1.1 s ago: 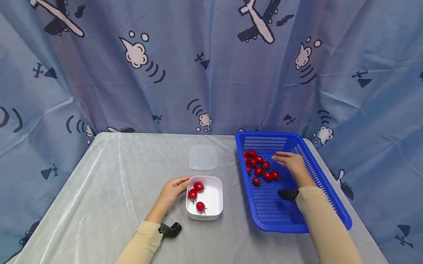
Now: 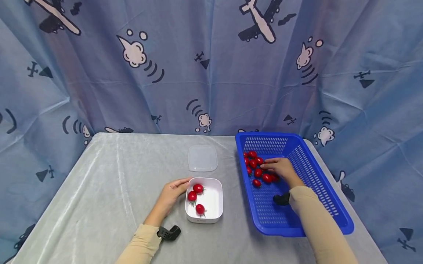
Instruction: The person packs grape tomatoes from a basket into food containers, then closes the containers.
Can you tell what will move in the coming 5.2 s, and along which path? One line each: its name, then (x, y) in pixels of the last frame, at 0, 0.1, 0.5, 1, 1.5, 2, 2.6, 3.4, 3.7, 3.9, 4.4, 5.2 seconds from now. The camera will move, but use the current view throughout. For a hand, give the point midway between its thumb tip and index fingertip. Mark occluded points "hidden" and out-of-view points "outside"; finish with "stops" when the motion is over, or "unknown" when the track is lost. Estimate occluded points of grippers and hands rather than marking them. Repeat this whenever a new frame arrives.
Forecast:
red grape tomato: (266, 168) (266, 168) (268, 160) (260, 149) (234, 161) (221, 171) (206, 186) (203, 192) (203, 192) stops
right hand: (270, 164) (269, 163) (274, 154) (267, 145) (242, 157) (229, 167) (212, 182) (206, 190) (206, 191) (206, 190) (238, 158) (272, 142)

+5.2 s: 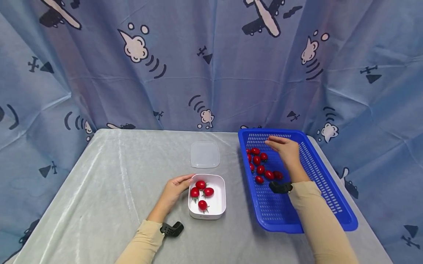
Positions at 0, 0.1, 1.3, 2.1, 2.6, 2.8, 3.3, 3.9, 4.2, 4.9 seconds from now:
red grape tomato: (264, 157) (264, 157) (263, 157) (266, 141) (251, 135) (244, 139) (221, 155) (206, 171) (204, 177) (203, 188)
right hand: (276, 139) (276, 139) (272, 152) (273, 139) (259, 132) (251, 135) (229, 152) (212, 169) (210, 176) (209, 188)

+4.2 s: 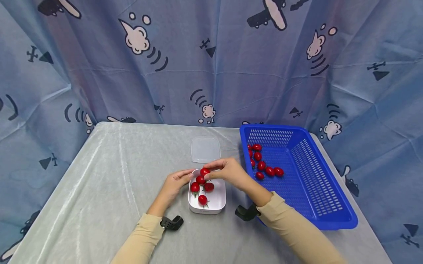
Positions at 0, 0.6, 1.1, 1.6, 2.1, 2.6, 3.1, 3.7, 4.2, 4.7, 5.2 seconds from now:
red grape tomato: (205, 173) (204, 184) (205, 185) (207, 185) stops
red grape tomato: (257, 156) (257, 156) (257, 156) (257, 156) (257, 156) (257, 156) (257, 156) (257, 156) (258, 155) (252, 133) (226, 151)
right hand: (211, 172) (210, 184) (211, 186) (212, 186) (217, 166) (259, 129) (269, 137) (266, 150) (265, 150) (260, 131) (234, 149)

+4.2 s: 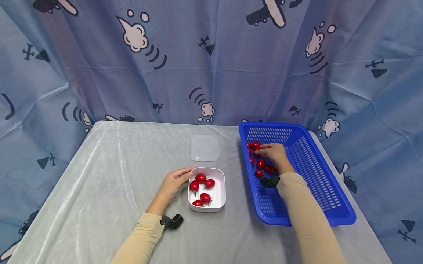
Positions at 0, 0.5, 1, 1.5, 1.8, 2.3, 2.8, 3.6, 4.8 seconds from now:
red grape tomato: (257, 153) (252, 131) (226, 149) (211, 167) (205, 178) (204, 185) (205, 189) stops
right hand: (264, 148) (260, 129) (234, 147) (219, 165) (212, 176) (210, 183) (211, 180) (265, 128) (260, 142)

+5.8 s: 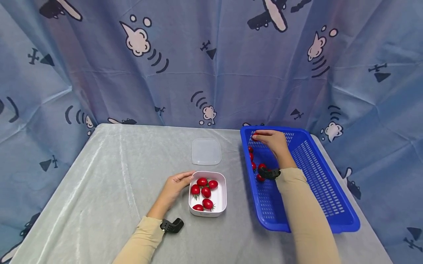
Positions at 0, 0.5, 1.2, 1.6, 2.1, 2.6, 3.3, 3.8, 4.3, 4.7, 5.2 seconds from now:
red grape tomato: (255, 136) (242, 132) (214, 163) (204, 179) (198, 196) stops
red grape tomato: (251, 150) (251, 150) (251, 150) (251, 150) (251, 150) (251, 150) (251, 150) (251, 150) (251, 150) (251, 150) (253, 141)
right hand: (262, 133) (248, 130) (219, 160) (209, 177) (202, 196) (203, 195) (255, 134) (259, 139) (257, 146) (255, 149) (260, 140)

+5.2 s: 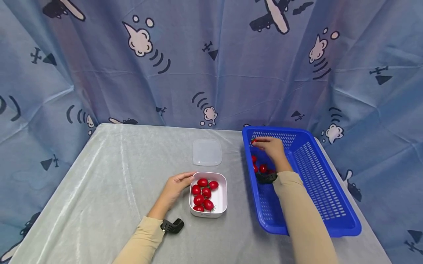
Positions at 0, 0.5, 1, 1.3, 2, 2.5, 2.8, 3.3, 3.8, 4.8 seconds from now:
red grape tomato: (254, 142) (244, 134) (225, 151) (215, 164) (211, 184) (218, 197) stops
right hand: (260, 141) (251, 133) (232, 150) (222, 163) (215, 183) (218, 177) (245, 143) (264, 146) (261, 154) (256, 157)

